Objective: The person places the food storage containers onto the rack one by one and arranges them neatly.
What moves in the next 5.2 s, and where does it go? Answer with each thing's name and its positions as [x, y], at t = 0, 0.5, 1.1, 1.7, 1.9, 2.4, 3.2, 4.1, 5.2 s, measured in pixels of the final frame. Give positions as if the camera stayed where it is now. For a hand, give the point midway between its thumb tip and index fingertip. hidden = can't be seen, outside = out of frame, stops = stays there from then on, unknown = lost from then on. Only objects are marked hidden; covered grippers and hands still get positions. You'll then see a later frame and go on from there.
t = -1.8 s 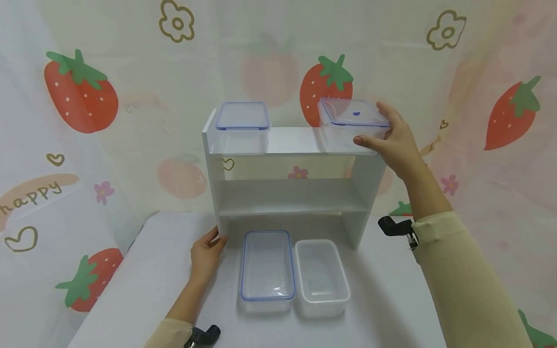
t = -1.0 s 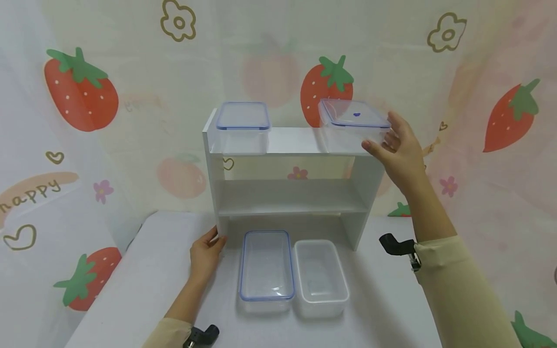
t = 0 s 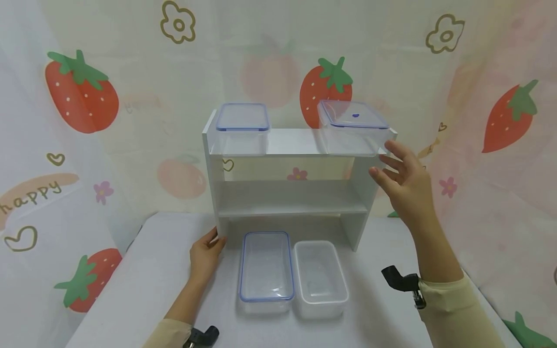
right hand: [368, 157] [362, 176] [350, 211] [340, 245] [339, 257] [335, 273] [328, 282] stops

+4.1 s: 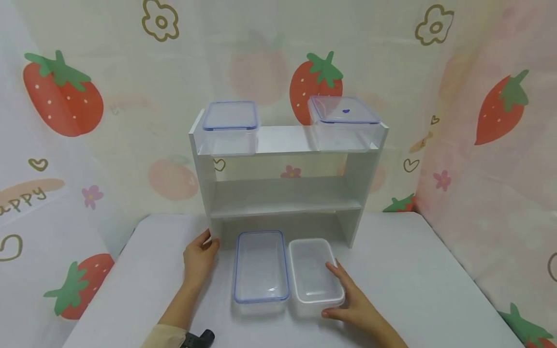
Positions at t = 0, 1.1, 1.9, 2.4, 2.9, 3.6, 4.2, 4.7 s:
clear container with white lid: [316, 276] [317, 275] [321, 267] [320, 258] [314, 251] [304, 239] [293, 226] [285, 220]
right hand: [318, 280] [320, 277] [326, 271] [325, 264] [320, 257] [311, 245] [302, 232] [293, 225]

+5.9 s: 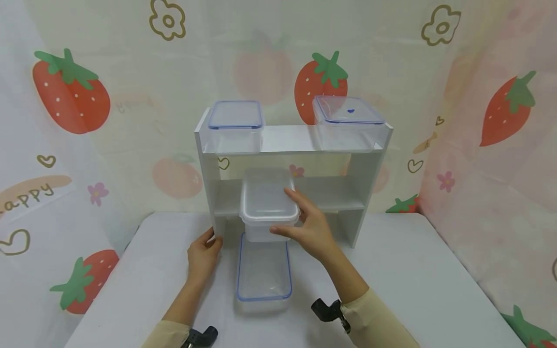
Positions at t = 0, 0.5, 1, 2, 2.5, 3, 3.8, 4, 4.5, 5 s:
clear container with white lid: [269, 203] [262, 198] [256, 194] [247, 188] [243, 188] stops
right hand: [276, 207] [269, 201] [261, 195] [252, 188] [248, 187] [247, 187] [252, 188] [255, 191] [256, 199] [259, 210]

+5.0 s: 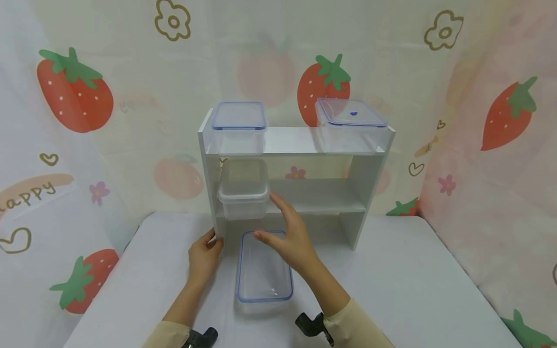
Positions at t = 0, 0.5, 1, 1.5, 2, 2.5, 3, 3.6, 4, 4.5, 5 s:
right hand: [261, 211] [266, 227] [268, 241] [272, 253] [274, 263] [274, 271] [272, 277] stops

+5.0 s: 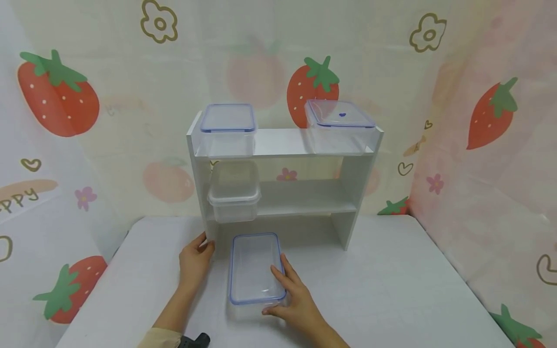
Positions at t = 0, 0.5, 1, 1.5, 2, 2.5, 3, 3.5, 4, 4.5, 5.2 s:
clear container with blue-rimmed lid: [257, 275] [257, 277] [259, 278] [264, 278] [273, 276] [285, 272] [303, 254] [316, 232] [325, 211] [323, 198] [323, 186]
right hand: [265, 281] [266, 282] [271, 281] [277, 281] [288, 282] [301, 279] [319, 264] [331, 241] [337, 220] [333, 206] [331, 189]

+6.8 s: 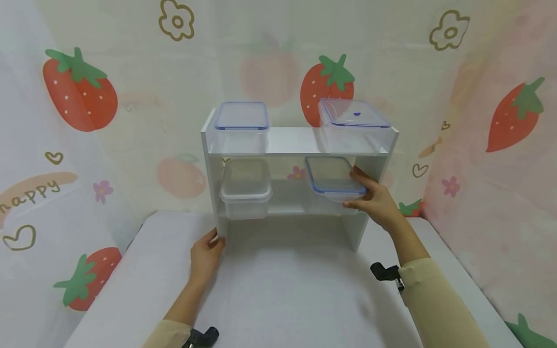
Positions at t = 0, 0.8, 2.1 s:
right hand: [339, 187] [339, 190] [347, 196]

